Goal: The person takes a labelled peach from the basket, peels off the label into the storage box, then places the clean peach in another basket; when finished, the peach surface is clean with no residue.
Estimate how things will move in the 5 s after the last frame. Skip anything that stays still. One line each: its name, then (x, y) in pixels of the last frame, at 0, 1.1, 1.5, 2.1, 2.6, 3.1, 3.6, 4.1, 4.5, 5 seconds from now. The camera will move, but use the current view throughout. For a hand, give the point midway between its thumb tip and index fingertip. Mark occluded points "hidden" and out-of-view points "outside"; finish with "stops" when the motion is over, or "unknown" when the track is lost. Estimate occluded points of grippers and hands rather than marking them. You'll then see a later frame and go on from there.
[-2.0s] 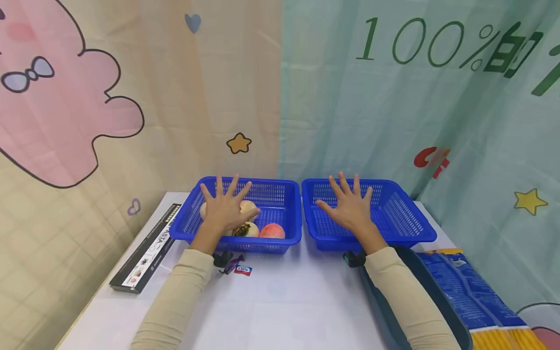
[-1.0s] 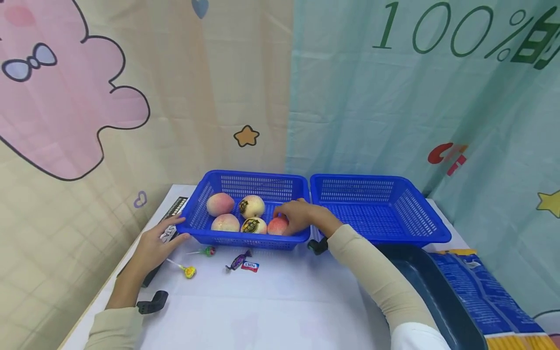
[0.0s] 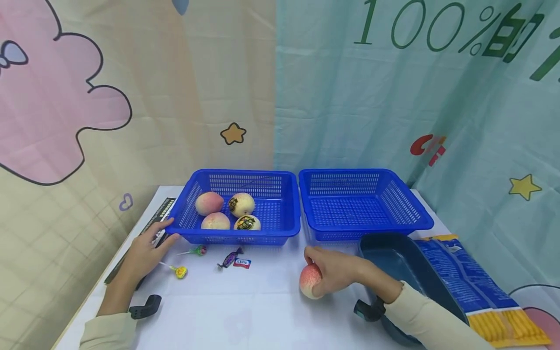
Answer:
pink and cream peach: (312, 282) (295, 273) (290, 271) (286, 273) stops
black and gold sticker label: hidden (300, 269) (290, 266) (281, 266) (279, 268) (285, 272) (305, 282) (380, 266) (374, 265) (374, 265)
left hand: (171, 229) (172, 229) (175, 227) (251, 270) (277, 274) (285, 276) stops
right hand: (308, 281) (295, 274) (292, 272) (291, 269) (288, 267) (287, 268) (311, 274) (382, 261) (373, 262) (374, 263)

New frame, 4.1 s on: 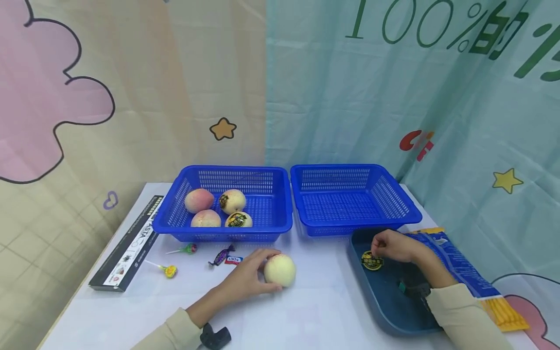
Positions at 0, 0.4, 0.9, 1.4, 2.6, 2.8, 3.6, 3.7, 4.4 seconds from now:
pink and cream peach: (279, 271) (279, 271) (278, 271) (297, 254) (321, 217) stops
left hand: (279, 272) (279, 272) (278, 273) (295, 254) (319, 217) (319, 212) (178, 213) (166, 220) (160, 228)
right hand: (373, 255) (365, 257) (365, 257) (405, 206) (408, 211) (408, 211) (375, 190) (347, 186) (238, 218)

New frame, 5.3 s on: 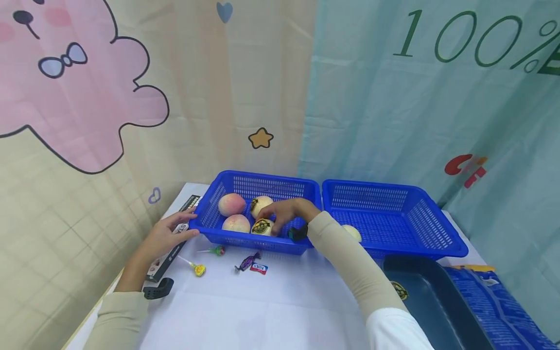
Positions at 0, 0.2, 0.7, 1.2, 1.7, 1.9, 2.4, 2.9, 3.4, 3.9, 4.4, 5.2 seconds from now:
pink and cream peach: (264, 228) (264, 226) (296, 223) (326, 283) (327, 289) (326, 290) (326, 293) (326, 294) stops
black and gold sticker label: (262, 227) (261, 223) (297, 217) (327, 279) (327, 285) (326, 287) (326, 293) (328, 293) (331, 285) (331, 287) (334, 290) (419, 288)
left hand: (195, 225) (195, 224) (195, 224) (193, 224) (193, 224) (190, 217) (256, 250) (322, 289) (325, 288) (327, 292) stops
right hand: (261, 232) (261, 228) (293, 225) (324, 285) (324, 290) (323, 290) (330, 289) (331, 286) (333, 279) (333, 281) (338, 284) (424, 281)

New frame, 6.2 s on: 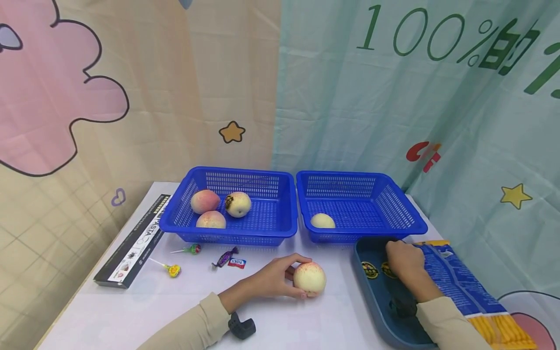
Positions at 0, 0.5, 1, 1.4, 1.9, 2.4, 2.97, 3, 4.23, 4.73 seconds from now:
pink and cream peach: (309, 280) (309, 279) (309, 279) (310, 279) (328, 204) (326, 178) (323, 200) (322, 200) (319, 207) (319, 207)
left hand: (308, 281) (307, 280) (307, 281) (308, 280) (322, 203) (324, 176) (321, 198) (321, 200) (175, 208) (167, 225)
right hand: (393, 259) (390, 241) (421, 220) (417, 222) (417, 223) (418, 223) (418, 223) (418, 223) (422, 199) (278, 175)

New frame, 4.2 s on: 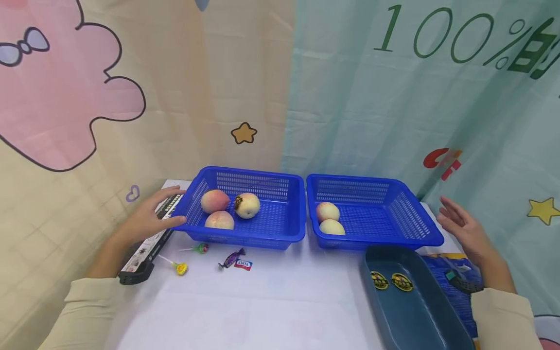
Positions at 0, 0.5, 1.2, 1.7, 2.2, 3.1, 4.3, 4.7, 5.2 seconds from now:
pink and cream peach: (247, 205) (247, 205) (246, 208) (257, 195) (289, 259) (308, 287) stops
black and gold sticker label: (238, 202) (238, 202) (238, 205) (250, 191) (286, 255) (308, 280) (309, 282) (310, 282) (322, 287)
left hand: (185, 206) (176, 223) (176, 223) (176, 223) (175, 222) (175, 221) (307, 286) stops
right hand: (439, 208) (288, 178) (242, 208) (254, 196) (287, 257) (309, 284) (311, 276) (313, 276) (329, 278)

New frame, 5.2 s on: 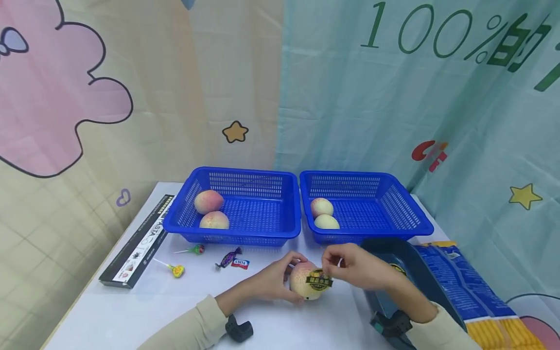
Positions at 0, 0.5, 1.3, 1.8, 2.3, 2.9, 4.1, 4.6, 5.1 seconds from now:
pink and cream peach: (306, 281) (306, 281) (306, 281) (306, 281) (307, 283) (343, 206) (353, 223) (349, 220) (349, 220)
black and gold sticker label: (318, 280) (387, 285) (385, 294) stops
left hand: (304, 283) (304, 281) (303, 282) (303, 281) (307, 282) (343, 207) (354, 222) (338, 202) (216, 199)
right hand: (325, 271) (391, 278) (384, 290) (384, 288) (414, 217) (421, 226) stops

